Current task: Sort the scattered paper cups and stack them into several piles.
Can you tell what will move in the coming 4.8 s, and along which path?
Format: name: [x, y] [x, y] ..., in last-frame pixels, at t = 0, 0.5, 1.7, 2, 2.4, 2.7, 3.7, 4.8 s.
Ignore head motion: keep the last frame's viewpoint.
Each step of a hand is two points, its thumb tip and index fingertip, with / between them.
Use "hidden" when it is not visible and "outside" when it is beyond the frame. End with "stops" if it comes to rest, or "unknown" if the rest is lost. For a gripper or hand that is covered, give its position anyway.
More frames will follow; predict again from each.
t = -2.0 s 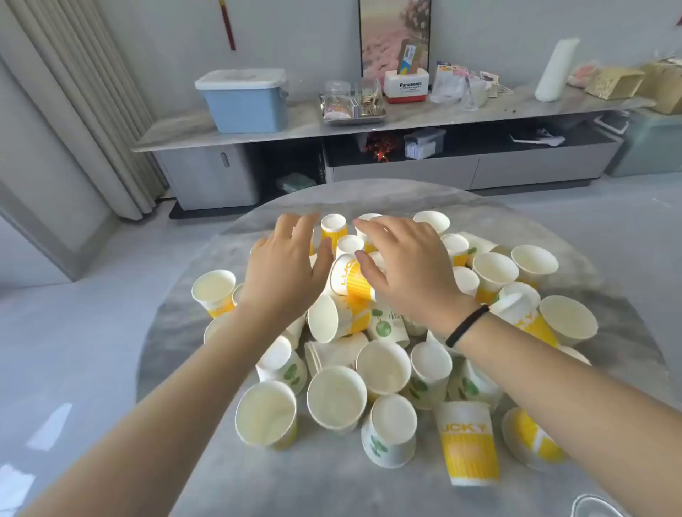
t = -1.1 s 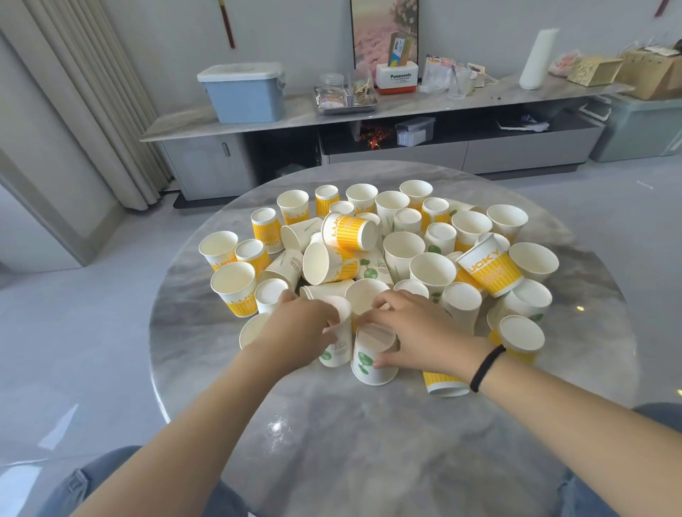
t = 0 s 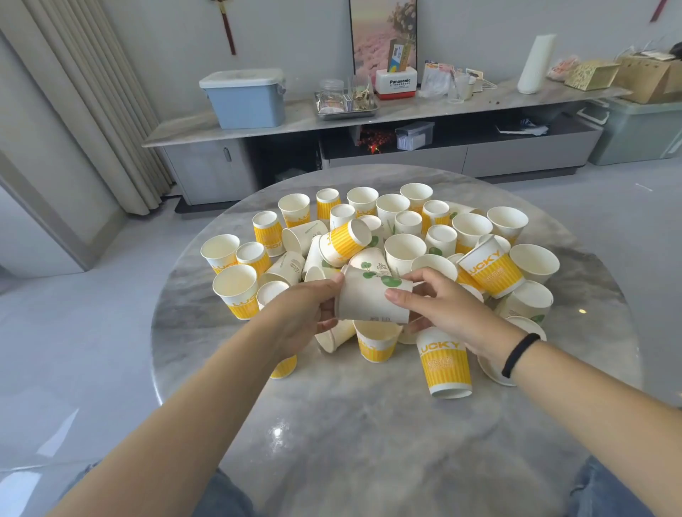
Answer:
white paper cup with green print: [375, 296] [367, 281] [374, 275] [362, 289] [387, 279] [394, 278] [322, 339] [335, 387]
white paper cup with green print: [272, 294] [283, 299] [321, 280] hidden hidden hidden hidden hidden
white paper cup with green print: [336, 336] [336, 336] [336, 336] [336, 336] [344, 330] [345, 327] [325, 302] hidden
yellow and white paper cup: [377, 339] [377, 339] [377, 339] [377, 339] [377, 339] [377, 339] [385, 339] [377, 394]
yellow and white paper cup: [282, 365] [282, 365] [282, 365] [282, 365] [282, 365] [282, 365] [282, 365] [275, 399]
left hand: [346, 276]/[355, 286] [294, 302]/[285, 276] [331, 245]/[346, 245] [343, 243]/[347, 226] [354, 325]/[335, 305] [357, 331]/[335, 304] [346, 318]/[342, 268] [276, 353]/[274, 356]
right hand: [383, 292]/[392, 280] [373, 279]/[383, 263] [389, 275]/[387, 255] [373, 289]/[375, 262] [398, 267]/[404, 251] [403, 265]/[409, 249] [376, 356]/[366, 297] [363, 411]/[365, 313]

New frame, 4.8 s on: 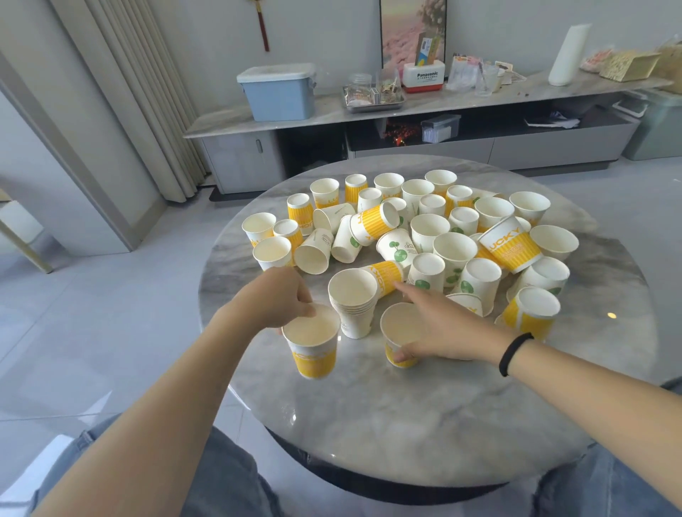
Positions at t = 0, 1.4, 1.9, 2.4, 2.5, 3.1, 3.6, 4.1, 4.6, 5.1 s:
yellow and white paper cup: [313, 341] [415, 323] hidden hidden hidden hidden hidden hidden hidden hidden
yellow and white paper cup: [465, 307] [452, 260] [408, 315] hidden hidden hidden hidden hidden hidden hidden
yellow and white paper cup: [530, 313] [530, 313] [530, 313] [518, 325] [508, 314] [442, 285] [438, 298] hidden hidden hidden
yellow and white paper cup: [384, 277] [384, 277] [384, 277] [384, 277] [384, 277] [384, 277] [384, 277] [387, 277] [377, 263] [402, 229]
yellow and white paper cup: [510, 245] [510, 245] [510, 245] [510, 245] [510, 245] [510, 245] [510, 245] [510, 245] [502, 234] [495, 210]
left hand: [312, 308]/[310, 311] [389, 280]/[377, 305] [397, 304]/[395, 300] [429, 308]/[417, 297] [428, 302]/[416, 298] [440, 263]/[454, 252] [446, 310]/[454, 309] [391, 274]/[376, 259] [391, 264]/[383, 253] [418, 219]/[399, 214]
right hand: [388, 358]/[391, 278] [471, 244]/[459, 240] [424, 321]/[408, 317] [501, 318]/[505, 292] [493, 306]/[500, 281] [437, 292]/[437, 269] [446, 293]/[432, 273] [421, 258]/[415, 252] [478, 228]/[488, 198] [480, 212]/[501, 182]

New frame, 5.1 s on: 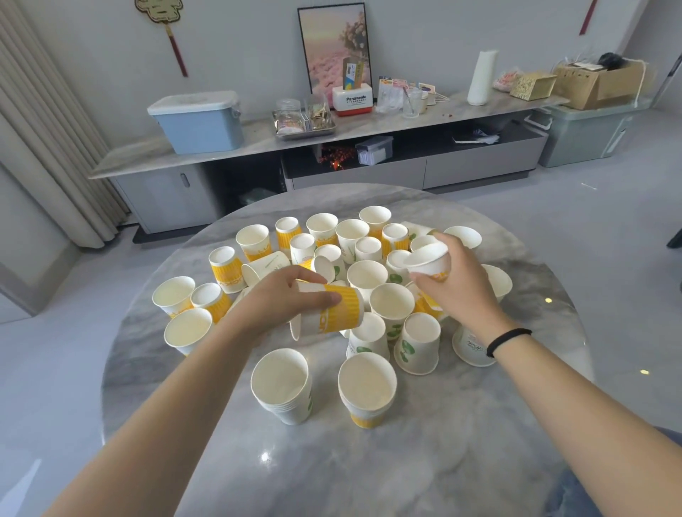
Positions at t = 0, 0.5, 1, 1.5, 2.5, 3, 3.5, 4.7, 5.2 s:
yellow and white paper cup: [328, 309] [368, 381] hidden hidden hidden hidden hidden hidden hidden
yellow and white paper cup: [428, 262] [419, 299] [362, 361] [347, 355] hidden hidden hidden hidden hidden
yellow and white paper cup: [317, 269] [317, 269] [317, 269] [317, 269] [317, 274] [331, 261] [405, 244] hidden hidden
yellow and white paper cup: [428, 303] [428, 303] [428, 303] [428, 303] [421, 292] [418, 278] [446, 261] [446, 231] hidden
yellow and white paper cup: [497, 282] [497, 282] [497, 282] [497, 282] [497, 282] [497, 282] [497, 282] [469, 264] [438, 259]
left hand: [344, 297]/[327, 283] [411, 372]/[389, 318] [353, 387]/[347, 328] [344, 369]/[343, 322] [303, 264]/[287, 262] [316, 241]/[310, 236] [396, 226]/[404, 225] [417, 216]/[415, 235] [436, 241]/[442, 254]
right hand: [413, 270]/[431, 234] [405, 290]/[420, 250] [356, 384]/[354, 315] [348, 378]/[342, 317] [415, 279]/[428, 271] [407, 305]/[423, 291] [430, 290]/[434, 246] [453, 281]/[470, 226] [420, 280]/[439, 233]

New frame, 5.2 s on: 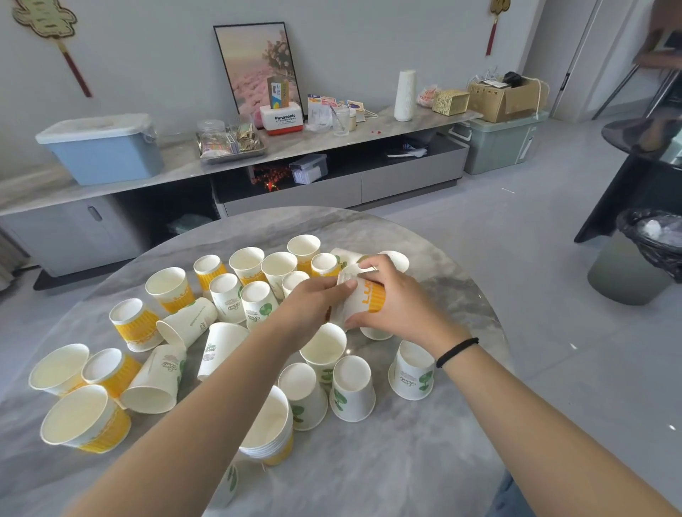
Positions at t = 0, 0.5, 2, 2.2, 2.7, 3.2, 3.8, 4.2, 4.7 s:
yellow and white paper cup: [360, 298] [314, 261] hidden hidden hidden hidden hidden hidden hidden
yellow and white paper cup: hidden [360, 285] [323, 277] [327, 267] [309, 220] [308, 250] hidden hidden hidden
yellow and white paper cup: [325, 265] [325, 265] [325, 265] [325, 265] [325, 265] [331, 261] [304, 210] [311, 229] hidden
yellow and white paper cup: [394, 261] [394, 261] [394, 261] [394, 261] [394, 261] [394, 261] [394, 261] [386, 267] [337, 220]
left hand: [355, 282]/[364, 293] [294, 253]/[301, 268] [308, 261]/[321, 269] [307, 256]/[316, 261] [294, 210]/[301, 210] [307, 240]/[310, 245] [307, 205]/[291, 187] [317, 233]/[311, 207] [301, 220]/[303, 216]
right hand: [343, 325]/[359, 270] [355, 292]/[363, 264] [308, 309]/[315, 246] [309, 291]/[313, 246] [327, 256]/[329, 244] [323, 258]/[329, 242] [339, 216]/[335, 221] [371, 269]/[382, 245] [322, 211]/[342, 210]

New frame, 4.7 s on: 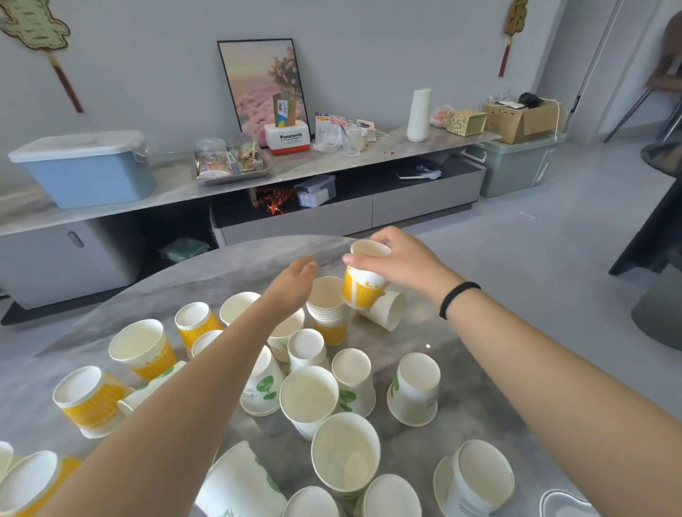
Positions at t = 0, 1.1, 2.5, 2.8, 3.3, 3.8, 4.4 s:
yellow and white paper cup: [330, 326] [304, 310] hidden outside hidden hidden hidden
yellow and white paper cup: [365, 274] [294, 275] hidden hidden hidden hidden hidden
white paper cup with green print: [385, 309] [363, 302] outside hidden hidden hidden hidden
yellow and white paper cup: outside outside outside outside outside outside [144, 466]
left hand: [312, 262]/[312, 255] [320, 282]/[290, 222] outside outside/[229, 497] outside/[2, 499] outside [17, 472]/[43, 449]
right hand: [341, 256]/[366, 253] [351, 294]/[384, 274] [246, 500]/[215, 490] outside outside/[193, 498] outside outside/[139, 419]

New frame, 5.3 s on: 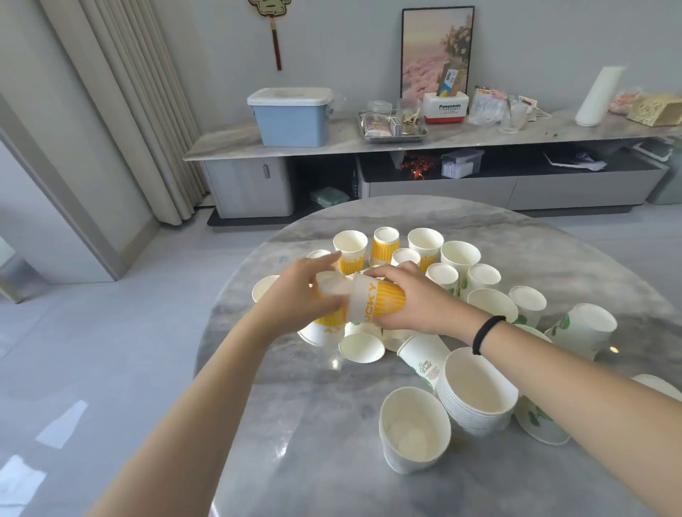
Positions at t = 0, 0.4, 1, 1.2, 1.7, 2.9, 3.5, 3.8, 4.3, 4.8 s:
yellow and white paper cup: [377, 298] [390, 308] [368, 307] [348, 299] [333, 284] [338, 251] [403, 238] [402, 225] [443, 219] [448, 219]
yellow and white paper cup: [265, 290] [265, 290] [265, 290] [265, 290] [295, 283] hidden hidden hidden hidden hidden
yellow and white paper cup: [351, 250] [351, 250] [351, 250] [351, 250] [351, 250] [351, 250] [348, 235] [373, 212] hidden hidden
yellow and white paper cup: [385, 245] [385, 245] [385, 245] [385, 245] [385, 245] [385, 245] [385, 245] [385, 245] [385, 244] [383, 220]
left hand: [348, 297]/[343, 250] [362, 281]/[362, 284] [342, 262]/[347, 252] [301, 258]/[311, 244] [279, 275]/[291, 281] [314, 242]/[324, 231] [343, 235]/[343, 241] [366, 212]/[380, 220] [394, 250]/[382, 233] [390, 225]/[380, 212]
right hand: [374, 322]/[362, 270] [380, 327]/[373, 277] [359, 325]/[354, 275] [335, 315]/[343, 279] [320, 296]/[334, 270] [327, 261]/[344, 237] [392, 246]/[403, 226] [391, 239]/[400, 210] [429, 228]/[442, 205] [435, 233]/[444, 204]

